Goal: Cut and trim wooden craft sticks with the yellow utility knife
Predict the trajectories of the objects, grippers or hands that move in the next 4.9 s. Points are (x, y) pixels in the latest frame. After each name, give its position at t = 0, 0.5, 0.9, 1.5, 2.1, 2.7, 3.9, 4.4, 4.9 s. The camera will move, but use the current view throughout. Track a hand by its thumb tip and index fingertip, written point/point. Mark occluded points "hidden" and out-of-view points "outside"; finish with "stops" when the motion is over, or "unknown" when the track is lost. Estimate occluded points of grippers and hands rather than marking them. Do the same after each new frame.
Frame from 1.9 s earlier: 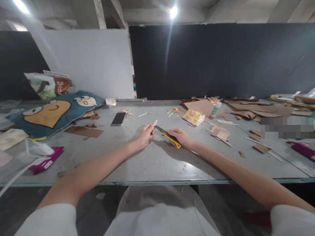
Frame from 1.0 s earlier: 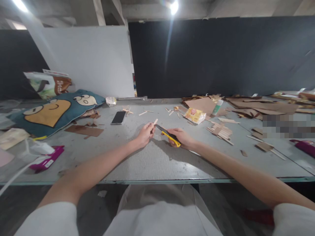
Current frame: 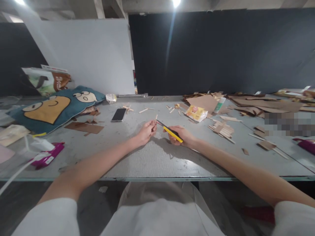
right hand: (166, 127)/(163, 132) (167, 125)/(165, 131) (166, 131)/(166, 131) (168, 132)/(166, 131) (168, 131)/(167, 131) (167, 132)/(164, 133) (166, 131)/(162, 132) (169, 128)/(169, 132) (171, 126)/(171, 131)

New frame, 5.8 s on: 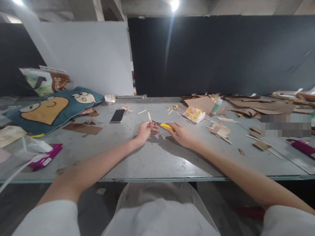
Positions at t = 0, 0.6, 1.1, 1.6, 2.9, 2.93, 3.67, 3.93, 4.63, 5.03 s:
yellow and black utility knife: (165, 126) (165, 127) (165, 127) (166, 127) (165, 129) (165, 129) (164, 131) (162, 130) (158, 130) (158, 130)
wooden craft stick: (150, 117) (155, 118) (155, 118) (156, 120) (155, 126) (155, 126) (154, 125) (154, 125) stops
left hand: (155, 121)/(155, 125) (156, 123)/(157, 128) (156, 123)/(157, 128) (156, 124)/(158, 128) (152, 126)/(152, 130) (152, 126)/(152, 131) (153, 126)/(152, 131) (152, 125)/(151, 130) stops
right hand: (167, 130)/(163, 126) (168, 130)/(164, 127) (168, 129)/(165, 127) (168, 129)/(164, 122) (166, 133)/(161, 125) (166, 134)/(160, 125) (165, 136)/(158, 126) (162, 133)/(155, 125) (160, 133)/(153, 125) (159, 133)/(153, 126)

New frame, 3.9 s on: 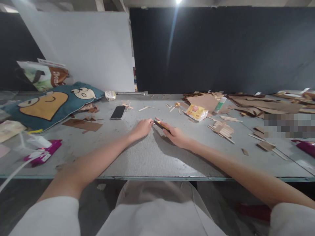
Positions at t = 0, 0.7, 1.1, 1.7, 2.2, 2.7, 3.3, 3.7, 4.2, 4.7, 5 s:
yellow and black utility knife: (163, 127) (159, 127) (159, 127) (159, 127) (161, 120) (160, 126) (161, 127) (160, 126) (160, 125) (162, 118) (161, 118)
wooden craft stick: (155, 122) (153, 121) (153, 121) (153, 122) (154, 121) (153, 122) (154, 122) (154, 121) (154, 122) (151, 116) (145, 109)
left hand: (153, 123)/(152, 127) (152, 121)/(150, 126) (152, 122)/(150, 126) (152, 121)/(151, 126) (153, 121)/(152, 126) (154, 122)/(151, 126) (153, 121)/(151, 126) (153, 121)/(151, 126) (153, 122)/(152, 127) (150, 117)/(151, 119) (148, 113)/(147, 111)
right hand: (163, 130)/(156, 122) (161, 131)/(154, 122) (160, 131)/(154, 124) (160, 132)/(155, 124) (163, 128)/(160, 119) (163, 132)/(158, 123) (162, 131)/(157, 125) (161, 129)/(157, 124) (162, 128)/(156, 123) (165, 122)/(163, 117) (164, 123)/(161, 117)

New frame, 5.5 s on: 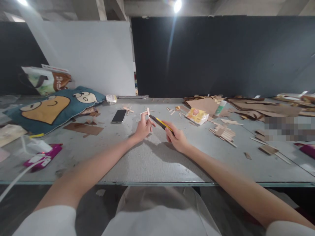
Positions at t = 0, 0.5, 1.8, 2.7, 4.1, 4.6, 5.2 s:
wooden craft stick: (149, 113) (148, 113) (151, 113) (150, 117) stops
left hand: (152, 117)/(151, 115) (151, 117)/(150, 115) (153, 119)/(153, 115) (151, 115)/(150, 121) stops

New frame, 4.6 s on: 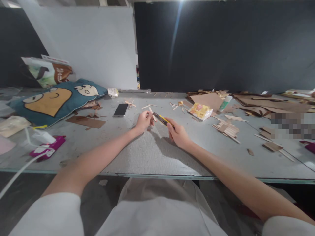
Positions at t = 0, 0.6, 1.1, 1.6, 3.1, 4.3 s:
right hand: (165, 124)/(162, 120) (165, 122)/(162, 122) (167, 120)/(171, 126) (168, 120)/(172, 126) (168, 119)/(170, 124) (167, 122)/(164, 120)

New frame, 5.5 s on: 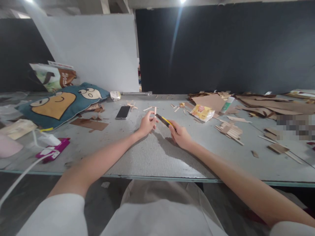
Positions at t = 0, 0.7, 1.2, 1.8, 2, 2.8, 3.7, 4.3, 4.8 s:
wooden craft stick: (156, 111) (156, 111) (157, 111) (155, 112) (155, 112) (154, 112) (149, 114) (155, 111) (156, 111)
left hand: (156, 118)/(156, 115) (156, 118)/(157, 114) (155, 118)/(158, 113) (156, 118)/(156, 114) (156, 118)/(158, 113) (157, 118)/(156, 112) (151, 117)/(149, 112) (156, 116)/(155, 115) (157, 117)/(157, 116)

